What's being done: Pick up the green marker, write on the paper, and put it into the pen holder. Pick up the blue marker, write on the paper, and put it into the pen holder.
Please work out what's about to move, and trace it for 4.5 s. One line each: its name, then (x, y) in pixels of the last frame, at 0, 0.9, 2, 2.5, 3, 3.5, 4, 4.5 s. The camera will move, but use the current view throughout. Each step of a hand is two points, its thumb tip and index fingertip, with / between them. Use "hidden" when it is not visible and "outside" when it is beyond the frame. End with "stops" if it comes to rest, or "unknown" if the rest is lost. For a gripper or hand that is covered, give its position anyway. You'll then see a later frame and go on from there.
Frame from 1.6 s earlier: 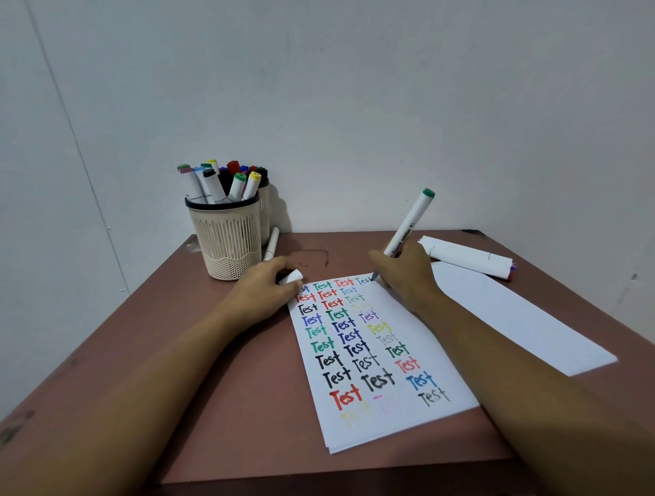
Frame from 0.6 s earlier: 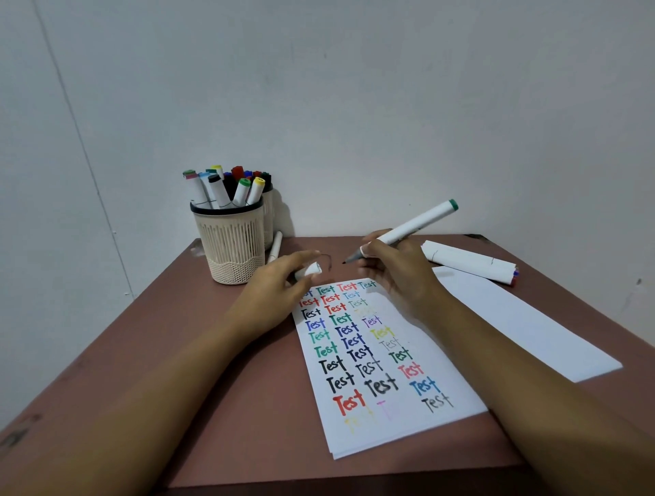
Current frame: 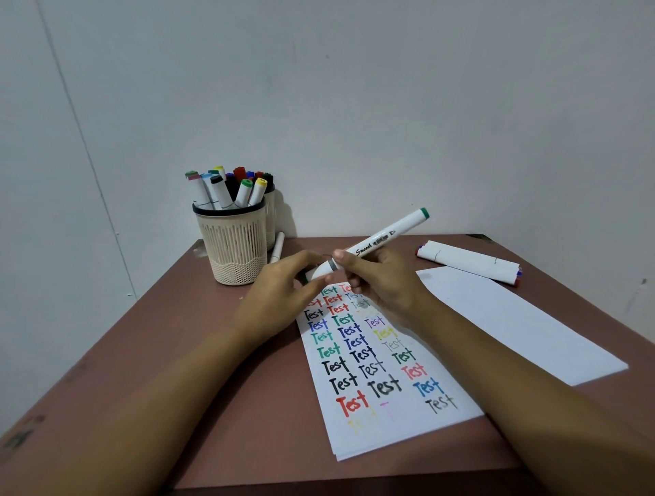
white marker with green ends: (377, 241) (365, 246) (224, 161) hidden hidden hidden hidden hidden
green marker's cap: (319, 272) (315, 257) hidden hidden hidden hidden hidden hidden
white marker with dark blue ends: (277, 248) (277, 248) (277, 248) (277, 248) (277, 248) (277, 248) (326, 232) (360, 256)
left hand: (332, 273)/(333, 259) (330, 257)/(328, 256) (218, 134)/(213, 120) (240, 184)/(230, 168) (301, 299)/(293, 275) (302, 300)/(294, 278) (295, 279)/(293, 266) (324, 281)/(324, 268)
right hand: (331, 254)/(335, 266) (340, 244)/(340, 255) (350, 283)/(348, 276) (349, 282)/(348, 277) (342, 270)/(349, 273) (289, 256)/(274, 241) (320, 237)/(317, 235) (347, 249)/(342, 256)

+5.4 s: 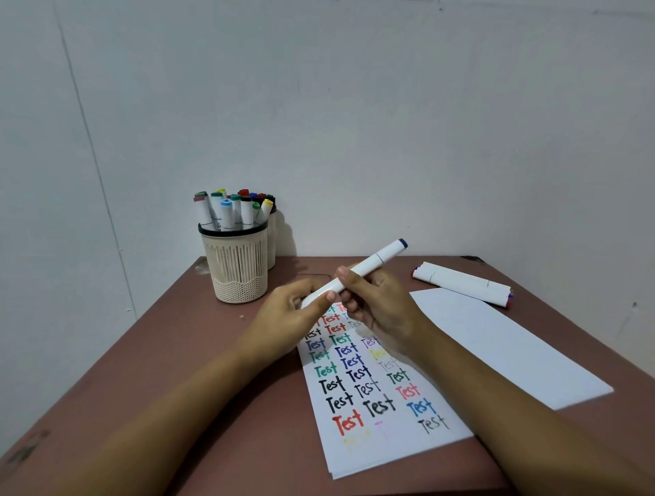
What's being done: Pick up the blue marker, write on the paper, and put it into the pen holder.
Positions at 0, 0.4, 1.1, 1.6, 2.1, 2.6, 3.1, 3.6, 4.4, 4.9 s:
white marker with dark blue ends: (354, 273) (381, 256) (410, 266) (403, 269) (403, 267) (407, 268) (407, 266) (409, 264) (416, 264) (410, 263)
blue marker's cap: (312, 299) (292, 295) stops
left hand: (337, 292)/(343, 298) (323, 279)/(318, 279) (297, 292)/(299, 278) (300, 296)/(305, 293) (301, 297)/(306, 296) (301, 296)/(304, 295) (301, 298)/(304, 297) (301, 297)/(304, 296) (301, 298)/(305, 297) (300, 296)/(306, 292)
right hand: (336, 269)/(335, 282) (367, 245)/(365, 258) (376, 292)/(377, 288) (370, 294)/(373, 295) (370, 293)/(375, 293) (373, 292)/(379, 292) (374, 291)/(381, 292) (375, 288)/(382, 291) stops

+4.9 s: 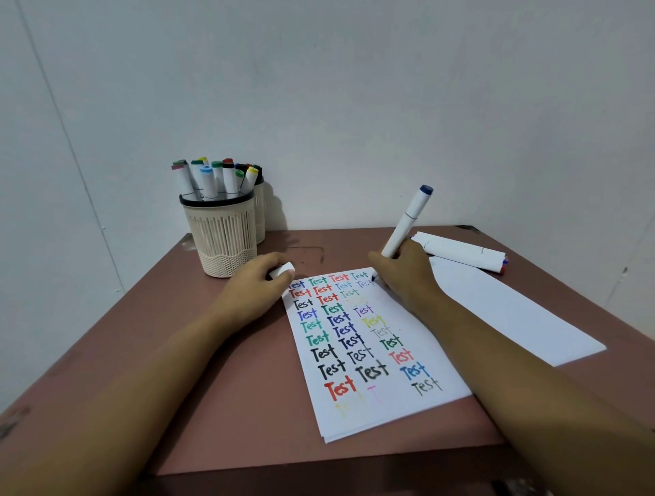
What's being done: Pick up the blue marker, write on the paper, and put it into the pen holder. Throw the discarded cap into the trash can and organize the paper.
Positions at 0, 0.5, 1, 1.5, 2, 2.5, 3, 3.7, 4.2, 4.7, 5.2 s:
white marker with dark blue ends: (403, 229) (383, 232) (363, 245) (363, 251) (348, 244) (214, 182) (186, 133) (212, 184) stops
blue marker's cap: (283, 270) (303, 269) (311, 271) (316, 275) (299, 257) hidden hidden hidden hidden hidden hidden
bunch of white markers: (458, 253) (458, 253) (458, 253) (458, 253) (458, 253) (458, 253) (458, 253) (458, 253) (458, 253) (455, 249) (446, 234)
left hand: (291, 268)/(297, 264) (316, 271)/(317, 263) (323, 274)/(328, 266) (324, 271)/(327, 268) (312, 257)/(317, 254) (203, 135)/(207, 133) (182, 92)/(177, 82) (290, 190)/(288, 170) (343, 270)/(342, 270) (344, 269)/(344, 267) (344, 268)/(343, 263)
right hand: (371, 255)/(379, 260) (339, 246)/(343, 243) (321, 257)/(322, 267) (322, 263)/(324, 269) (333, 241)/(330, 252) (355, 273)/(354, 276) (351, 274)/(351, 274) (356, 269)/(355, 273) (413, 238)/(406, 237) (451, 257)/(438, 246) (445, 244)/(444, 240)

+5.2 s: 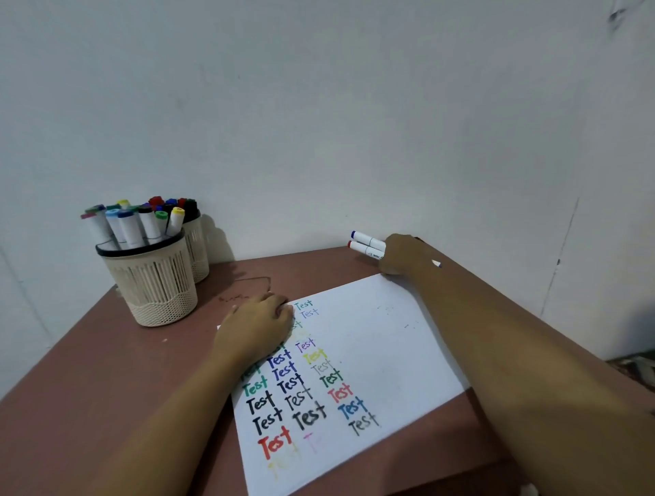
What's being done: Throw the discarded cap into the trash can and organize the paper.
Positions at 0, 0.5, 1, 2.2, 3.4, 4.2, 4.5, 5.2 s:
bunch of white markers: (391, 251) (394, 267) (489, 274) outside outside outside outside hidden
left hand: (289, 299)/(290, 293) (292, 295)/(289, 306) (399, 269)/(385, 282) outside outside outside outside outside
right hand: (391, 261)/(390, 256) (402, 288)/(401, 275) (502, 300)/(496, 280) outside outside outside outside outside

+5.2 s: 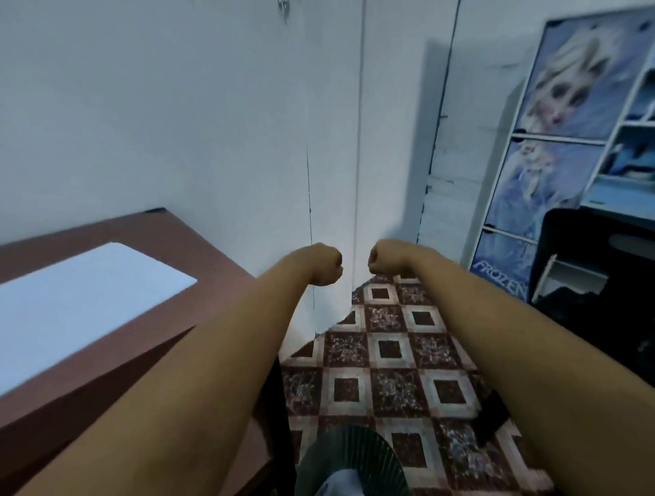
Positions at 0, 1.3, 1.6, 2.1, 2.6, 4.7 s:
stack of white paper with colorful writing: (72, 302) (50, 321) (51, 322) (39, 327) outside outside
left hand: (340, 262)/(334, 262) outside outside outside outside outside
right hand: (373, 266)/(376, 268) (134, 269)/(132, 255) (157, 259)/(156, 266) (141, 249)/(114, 241) (79, 198)/(64, 186) (125, 257)/(134, 246)

